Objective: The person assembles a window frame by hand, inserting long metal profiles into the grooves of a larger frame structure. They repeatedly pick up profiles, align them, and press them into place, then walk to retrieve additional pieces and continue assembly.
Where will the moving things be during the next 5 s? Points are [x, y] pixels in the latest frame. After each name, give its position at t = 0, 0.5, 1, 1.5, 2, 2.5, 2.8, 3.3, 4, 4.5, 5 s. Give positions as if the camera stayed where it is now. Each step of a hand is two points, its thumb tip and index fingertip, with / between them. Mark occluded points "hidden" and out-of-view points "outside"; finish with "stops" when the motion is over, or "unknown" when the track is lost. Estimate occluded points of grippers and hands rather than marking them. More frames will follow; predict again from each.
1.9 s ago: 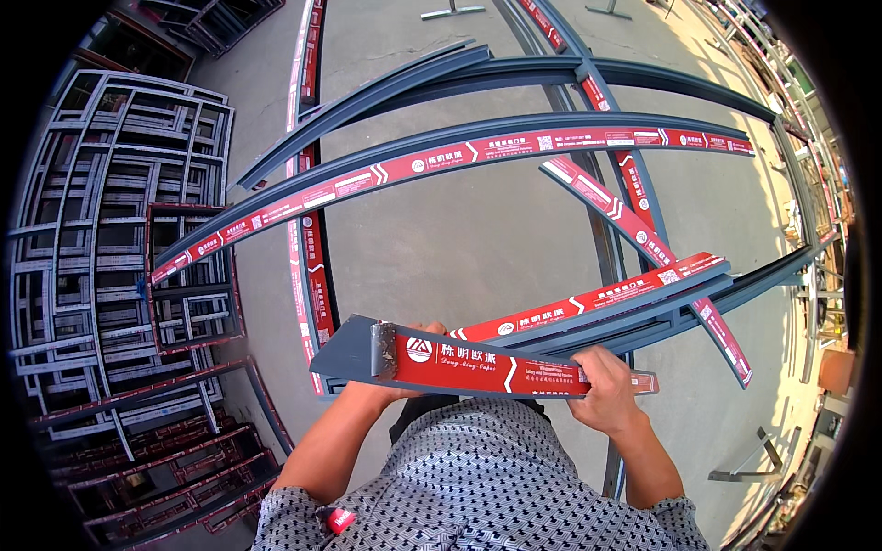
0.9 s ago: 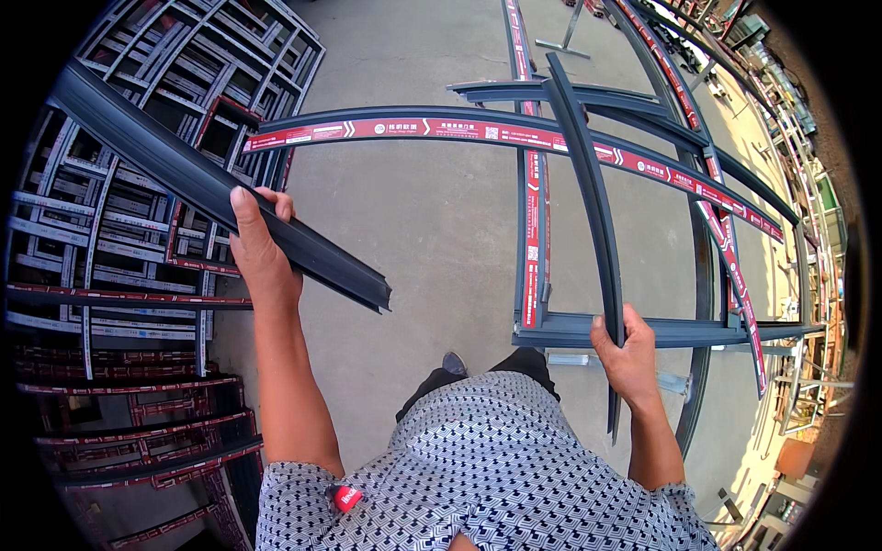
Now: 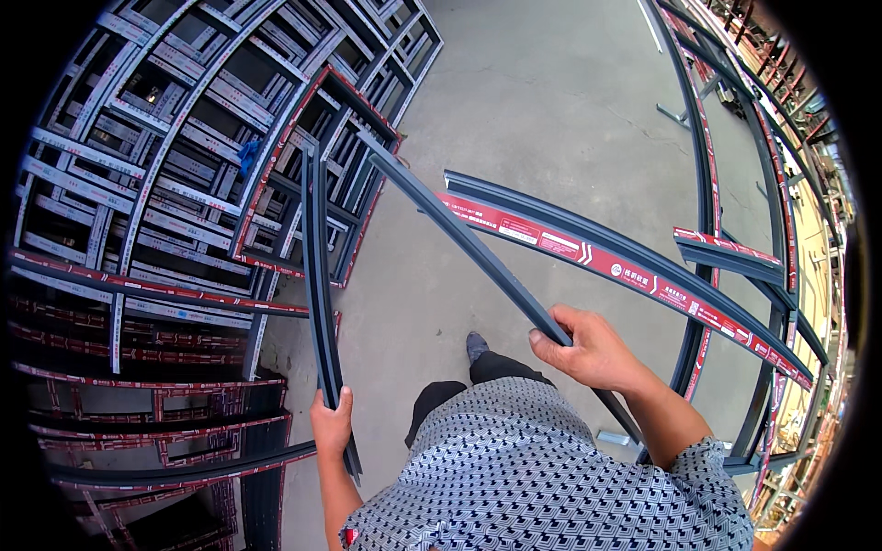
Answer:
short gray metal profile with red label film: [513, 289] [462, 153] [487, 119] [542, 90] [574, 68] [626, 53] [642, 48] [661, 25] [684, 28] [682, 32] [678, 32]
short gray metal profile with red label film: [325, 310] [300, 205] [350, 128] [389, 99] [475, 50] [511, 35] [514, 30] [527, 24] [539, 14] outside outside
short gray metal profile with red label film: [316, 310] [291, 204] [344, 125] [385, 96] [472, 46] [508, 31] [511, 27] [524, 21] [536, 11] outside outside
left hand: [346, 389]/[338, 397] [297, 266]/[296, 269] [319, 175]/[317, 179] [351, 126]/[342, 133] [433, 61]/[423, 65] [483, 42]/[471, 44] [495, 40]/[483, 42] [516, 31]/[502, 34] [529, 19]/[517, 20] [565, 1]/outside outside
right hand: [532, 344]/[547, 346] [452, 178]/[468, 206] [476, 105]/[472, 133] [547, 75]/[525, 88] [567, 58]/[564, 68] [606, 55]/[612, 69] [632, 57]/[642, 65] [649, 25]/[657, 37] [682, 23]/[678, 28] [683, 28]/[679, 33] [683, 28]/[679, 36]

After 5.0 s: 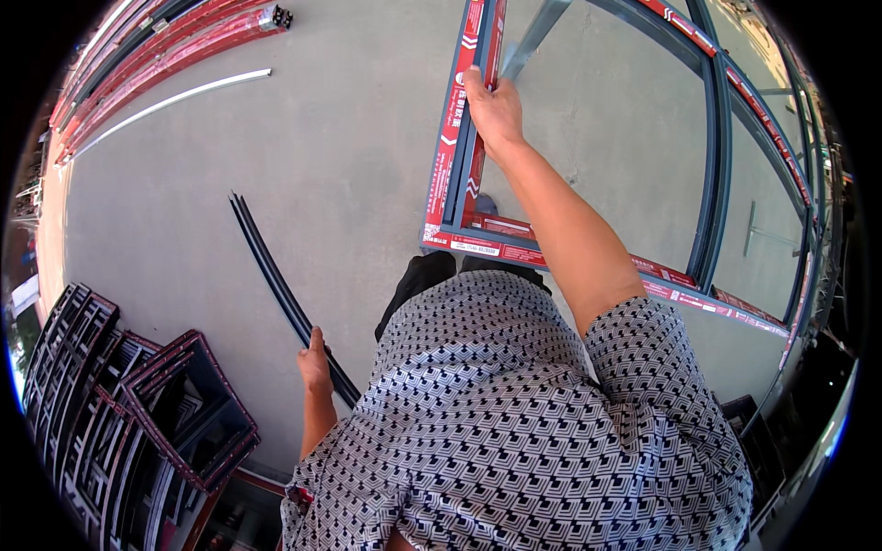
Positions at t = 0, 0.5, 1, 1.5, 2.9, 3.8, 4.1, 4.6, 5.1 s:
short gray metal profile with red label film: [484, 96] [474, 103] [474, 104] [473, 55] [466, 48] [461, 51] [463, 52] [451, 102] [458, 110]
short gray metal profile with red label film: [289, 303] [315, 300] [314, 288] [309, 289] [315, 280] [319, 272] [319, 274] [329, 292] [339, 308]
short gray metal profile with red label film: [281, 307] [307, 304] [305, 292] [302, 293] [305, 284] [311, 276] [311, 277] [320, 296] [331, 312]
left hand: [318, 326]/[323, 346] [341, 331]/[341, 352] [339, 319]/[341, 340] [336, 326]/[337, 344] [342, 324]/[341, 342] [344, 318]/[342, 338] [344, 318]/[340, 339] [349, 320]/[348, 344] [359, 331]/[359, 354]
right hand: [467, 69]/[476, 89] [459, 64]/[477, 87] [468, 63]/[475, 92] [454, 50]/[487, 45] [447, 46]/[475, 40] [442, 50]/[471, 40] [443, 48]/[471, 40] [445, 46]/[466, 37] [455, 43]/[459, 36]

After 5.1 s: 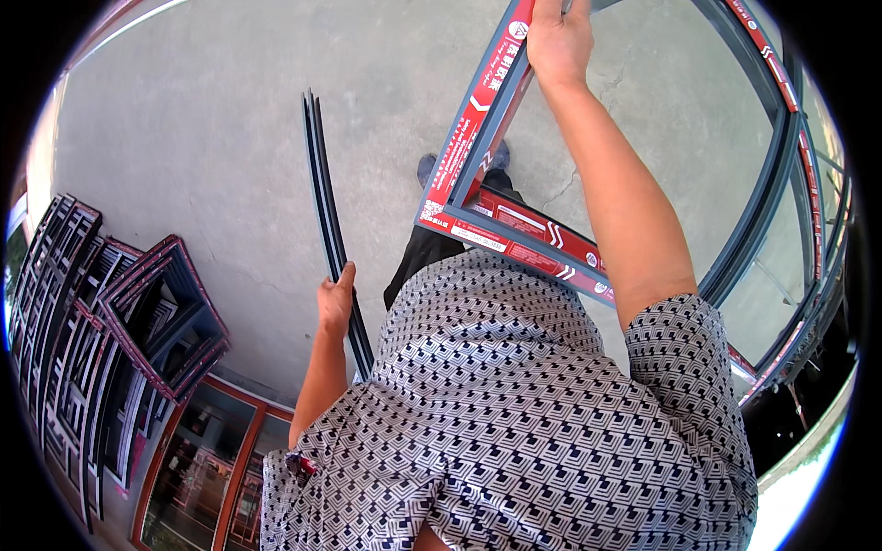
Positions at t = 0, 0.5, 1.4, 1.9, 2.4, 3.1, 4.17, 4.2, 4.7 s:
short gray metal profile with red label film: [531, 58] [537, 60] [542, 61] [538, 61] [544, 59] outside stops
short gray metal profile with red label film: [335, 234] [338, 233] [337, 231] [331, 227] [316, 204] [367, 103] [623, 154] [632, 161] [671, 283]
short gray metal profile with red label film: [325, 237] [329, 236] [328, 234] [321, 230] [307, 208] [349, 101] [461, 37] [467, 36] [530, 29]
left hand: [353, 263]/[348, 286] [355, 256]/[352, 280] [354, 254]/[350, 276] [349, 252]/[347, 274] [340, 241]/[338, 262] [355, 212]/[338, 221] [394, 118]/[391, 150] [401, 114]/[395, 147] [487, 70]/[453, 72]
right hand: outside outside outside outside [574, 5]/[575, 6] [534, 99]/[549, 80] [645, 139]/[626, 136] [658, 149]/[639, 146] [707, 309]/[701, 295]

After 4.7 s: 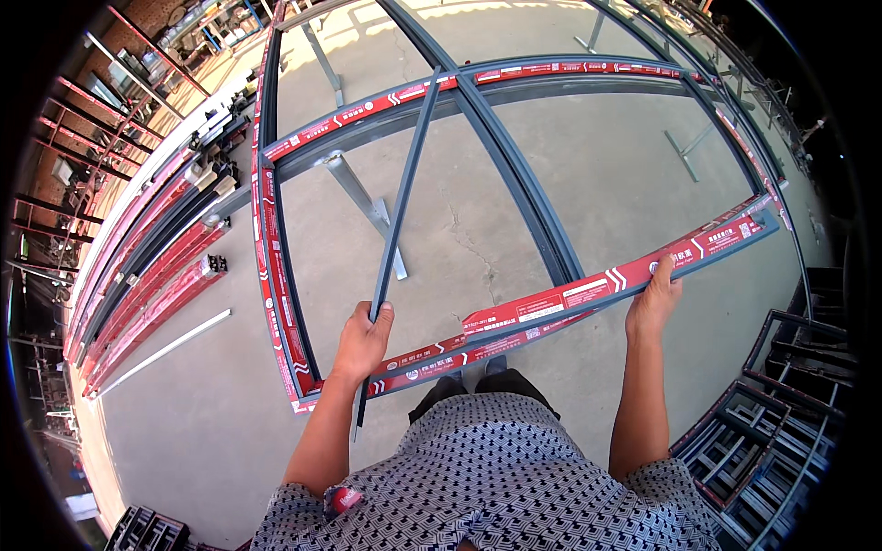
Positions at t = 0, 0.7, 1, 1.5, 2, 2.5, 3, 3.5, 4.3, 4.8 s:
short gray metal profile with red label film: [631, 280] [692, 290] [708, 306] [691, 313] [685, 322] [688, 328] [680, 319] [682, 318] [673, 249] [622, 197]
short gray metal profile with red label film: [389, 252] [451, 218] [477, 208] [488, 206] [506, 220] [515, 228] [518, 230] [517, 224] [507, 208] [462, 192]
left hand: [390, 303]/[379, 318] [460, 219]/[458, 244] [489, 202]/[481, 228] [501, 201]/[491, 228] [514, 195]/[496, 217] [521, 189]/[498, 216] [523, 188]/[499, 214] [524, 189]/[507, 215] [517, 194]/[505, 215] [479, 199]/[474, 212]
right hand: [669, 255]/[658, 254] [734, 275]/[726, 276] [745, 296]/[737, 295] [735, 297]/[725, 294] [733, 296]/[725, 294] [737, 302]/[729, 301] [727, 289]/[719, 287] [728, 286]/[720, 285] [695, 216]/[686, 217] [628, 163]/[619, 177]

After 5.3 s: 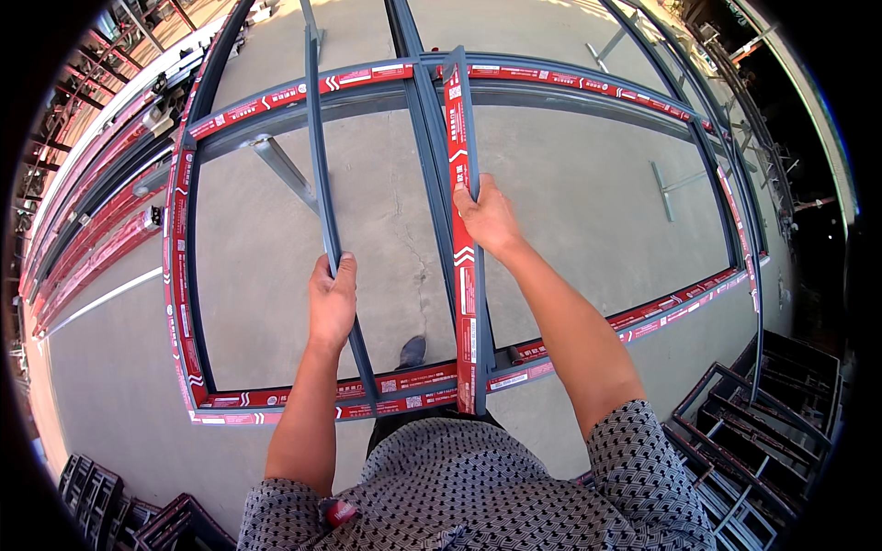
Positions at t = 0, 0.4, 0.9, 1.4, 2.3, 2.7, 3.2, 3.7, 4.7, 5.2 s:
short gray metal profile with red label film: [464, 227] [447, 222] [447, 251] [445, 271] [450, 278] [446, 272] [435, 230] [441, 223] [635, 220] [694, 237]
short gray metal profile with red label film: [327, 214] [322, 219] [416, 240] [423, 266] [420, 258] [425, 248] [439, 217] [445, 205] [618, 194] [689, 216]
left hand: [350, 252]/[349, 263] [350, 256]/[350, 266] [455, 246]/[422, 250] [466, 247]/[439, 249] [464, 241]/[443, 240] [460, 238]/[441, 241] [459, 240]/[434, 238] [460, 240]/[441, 240] [625, 244]/[612, 249] [692, 255]/[682, 253]
right hand: [460, 185]/[474, 192] [435, 178]/[453, 182] [432, 169]/[441, 178] [437, 176]/[440, 171] [478, 352]/[493, 353] [473, 351]/[488, 355] [473, 354]/[488, 358] [475, 355]/[491, 360] [636, 361]/[629, 346] [692, 338]/[683, 329]

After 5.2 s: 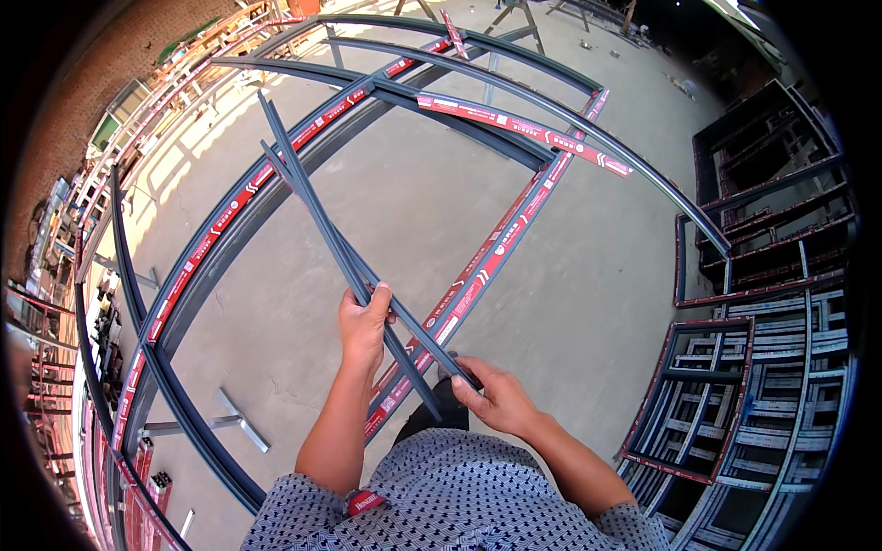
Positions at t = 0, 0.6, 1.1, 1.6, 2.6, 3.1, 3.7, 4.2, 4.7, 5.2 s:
short gray metal profile with red label film: [358, 270] [399, 192] [439, 168] [457, 149] [470, 142] [476, 145] [482, 149] [477, 148] [461, 141] [463, 139]
short gray metal profile with red label film: [338, 255] [380, 183] [424, 162] [438, 140] [455, 130] [464, 143] [467, 145] [462, 142] [453, 131] [456, 128]
medium gray metal profile with red label film: [531, 131] [531, 131] [505, 144] [506, 143] [514, 122] [530, 127] [530, 129] [529, 129] [515, 122] [516, 122]
left hand: [385, 283]/[377, 290] [416, 193]/[409, 203] [445, 162]/[440, 173] [463, 142]/[457, 152] [479, 132]/[473, 143] [475, 131]/[470, 140] [479, 130]/[473, 142] [479, 130]/[471, 143] [479, 136]/[463, 149] [481, 134]/[470, 146]
right hand: [457, 381]/[456, 365] [562, 185]/[568, 160] [584, 180]/[577, 148] [593, 191]/[584, 161] [596, 181]/[588, 165] stops

